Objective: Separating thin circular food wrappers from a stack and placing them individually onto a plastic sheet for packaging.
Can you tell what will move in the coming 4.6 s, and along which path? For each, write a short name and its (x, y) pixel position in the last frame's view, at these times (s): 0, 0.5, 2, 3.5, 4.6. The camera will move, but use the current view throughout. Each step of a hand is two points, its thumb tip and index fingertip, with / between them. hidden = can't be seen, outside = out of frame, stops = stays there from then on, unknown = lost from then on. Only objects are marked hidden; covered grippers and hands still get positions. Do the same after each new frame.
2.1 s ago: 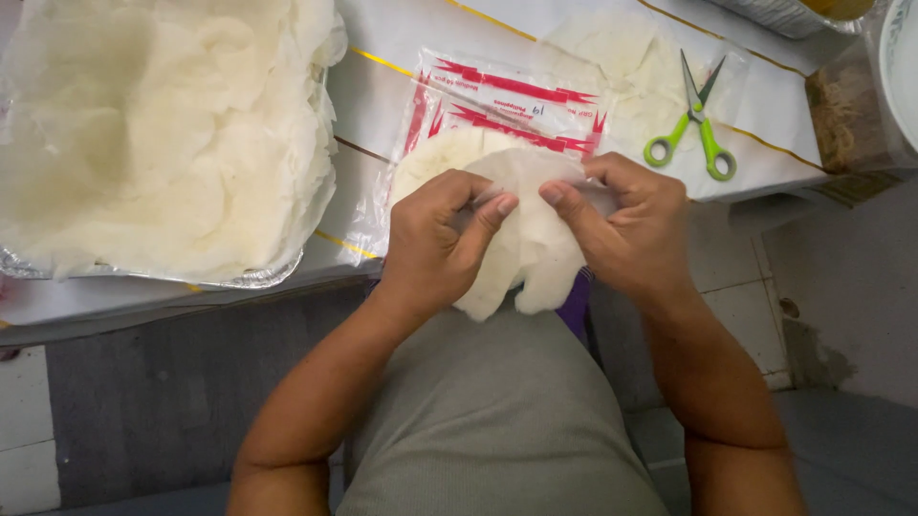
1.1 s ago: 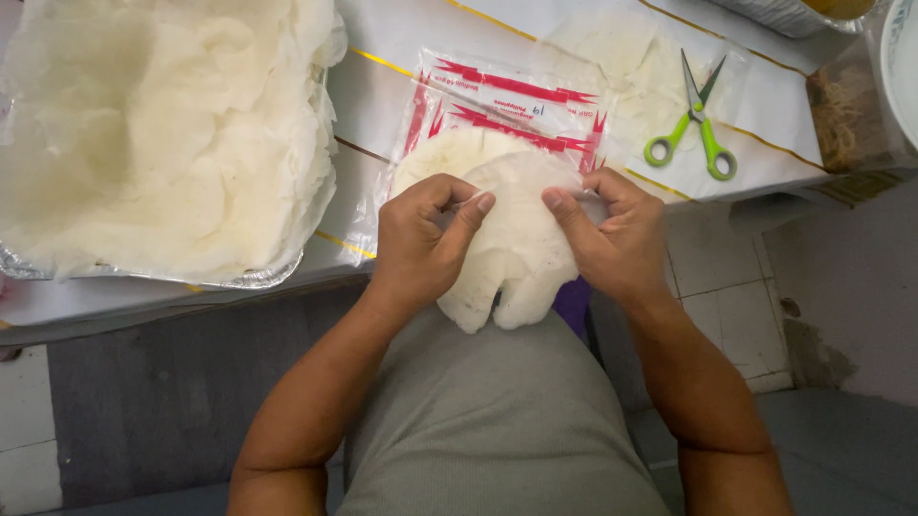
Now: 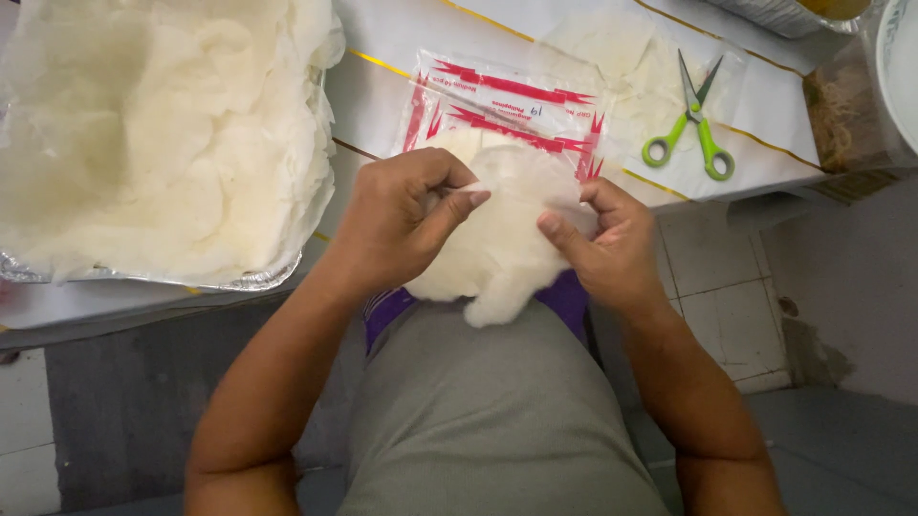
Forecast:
thin round translucent wrapper: (505, 234) (507, 235) (490, 229) (454, 248) (522, 197)
thin round translucent wrapper: (512, 234) (512, 240) (496, 229) (461, 251) (528, 201)
left hand: (476, 188)/(476, 194) (479, 194)/(478, 197) (491, 177)/(473, 171) (413, 268)/(353, 221) (495, 203)/(494, 187)
right hand: (537, 207)/(555, 203) (495, 204)/(513, 203) (501, 251)/(515, 215) (485, 280)/(489, 240) (579, 274)/(556, 259)

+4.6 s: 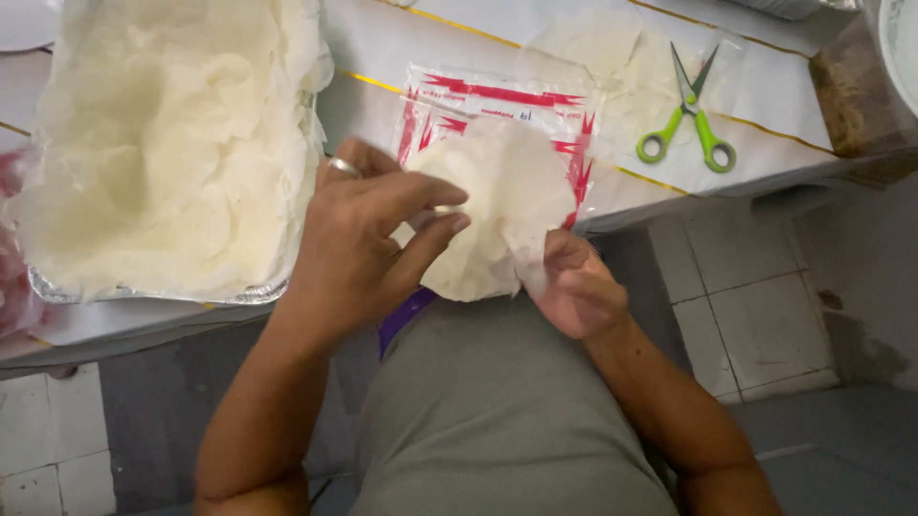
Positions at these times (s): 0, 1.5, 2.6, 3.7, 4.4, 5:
thin round translucent wrapper: (495, 208) (474, 208) (466, 246) (481, 265) (460, 267) (458, 268)
thin round translucent wrapper: (501, 211) (481, 208) (476, 246) (492, 263) (475, 264) (478, 265)
left hand: (463, 216)/(460, 201) (401, 175)/(404, 166) (425, 253)/(404, 174) (450, 233)/(448, 232) (451, 205)/(457, 202) (433, 201)/(440, 209)
right hand: (561, 279)/(539, 265) (523, 194)/(519, 195) (520, 213)/(530, 217) (531, 232)/(541, 231) (517, 214)/(526, 223) (515, 214)/(521, 224)

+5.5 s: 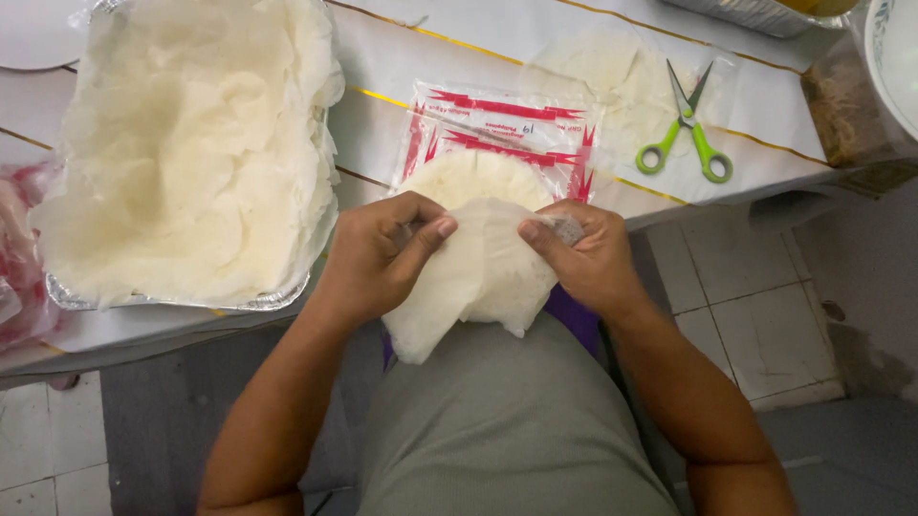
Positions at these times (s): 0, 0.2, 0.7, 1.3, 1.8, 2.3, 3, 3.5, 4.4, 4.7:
thin round translucent wrapper: (463, 272) (456, 273) (453, 283) (459, 290) (465, 291) (466, 293) (465, 282) (459, 281) (452, 277) (450, 275)
thin round translucent wrapper: (485, 269) (481, 270) (479, 283) (482, 291) (486, 291) (488, 293) (499, 282) (498, 282) (505, 280) (507, 279)
left hand: (447, 213)/(450, 221) (458, 225)/(466, 227) (443, 224)/(453, 230) (476, 240)/(473, 226) (473, 234)/(468, 235) (467, 236)/(471, 240) (449, 222)/(450, 227) (439, 219)/(438, 225) (428, 219)/(423, 224) (421, 219)/(417, 223)
right hand: (522, 224)/(527, 233) (515, 233)/(519, 203) (504, 222)/(502, 229) (500, 227)/(488, 224) (497, 255)/(516, 230) (494, 243)/(489, 242) (516, 233)/(514, 232) (521, 233)/(520, 234) (536, 233)/(535, 234) (538, 230)/(537, 232)

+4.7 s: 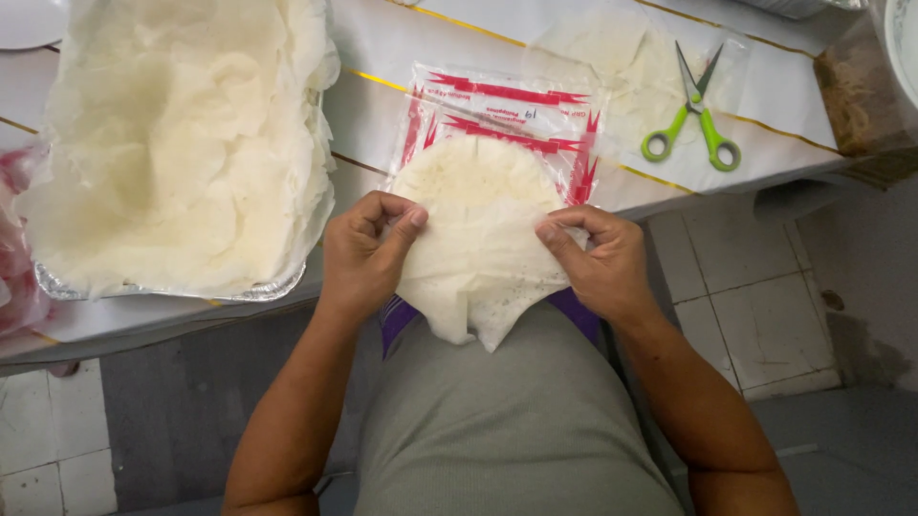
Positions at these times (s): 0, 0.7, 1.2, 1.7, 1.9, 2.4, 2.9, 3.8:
thin round translucent wrapper: (449, 267) (443, 265) (439, 262) (439, 262) (438, 261) (440, 259) (440, 259) (418, 262)
thin round translucent wrapper: (508, 271) (517, 268) (524, 267) (529, 266) (533, 264) (552, 254) (561, 250) (568, 249)
left hand: (419, 209)/(415, 213) (406, 208)/(402, 212) (399, 209)/(396, 214) (393, 208)/(392, 216) (390, 208)/(388, 214) (383, 208)/(380, 210) (376, 216)/(374, 220) (336, 225)/(335, 228)
right hand: (541, 220)/(540, 222) (552, 224)/(554, 220) (562, 224)/(564, 220) (566, 227)/(568, 223) (570, 226)/(573, 225) (595, 220)/(598, 215) (608, 221)/(612, 219) (622, 217)/(622, 217)

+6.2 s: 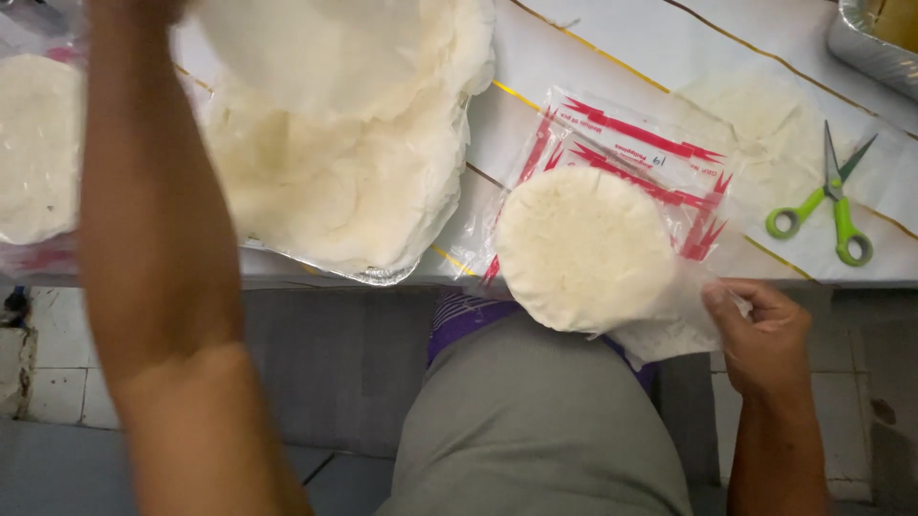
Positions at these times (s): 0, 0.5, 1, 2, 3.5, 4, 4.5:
thin round translucent wrapper: (313, 50) (339, 57) (339, 57) hidden hidden hidden hidden
thin round translucent wrapper: (674, 315) (678, 317) (675, 317) (661, 276) hidden (348, 47) hidden
right hand: (712, 288)/(712, 285) (711, 293)/(711, 290) (707, 292)/(705, 289) (649, 213)/(641, 192) (656, 237)/(656, 215) stops

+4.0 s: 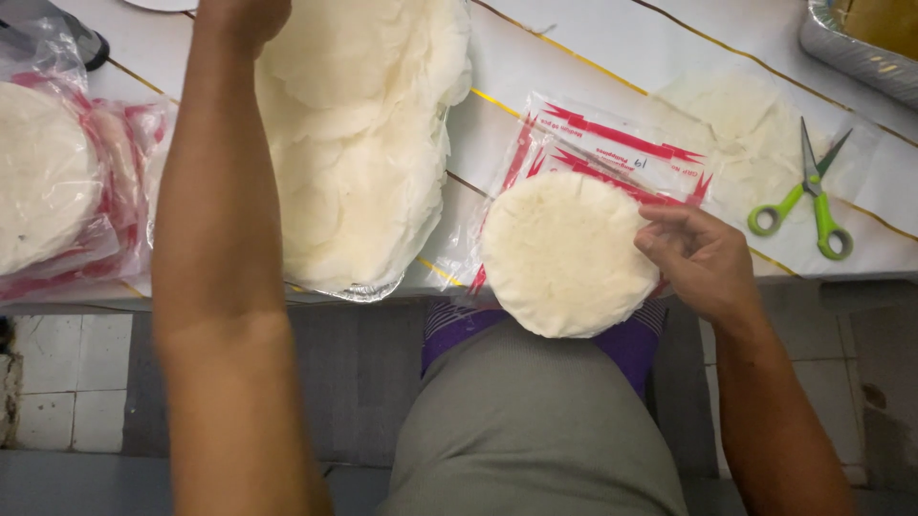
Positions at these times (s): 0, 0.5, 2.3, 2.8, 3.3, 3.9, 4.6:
right hand: (640, 240)/(640, 216) (635, 241)/(639, 219) (639, 241)/(647, 220) (594, 334)/(615, 284) (582, 332)/(592, 297) (571, 323)/(580, 289) (571, 317)/(575, 293)

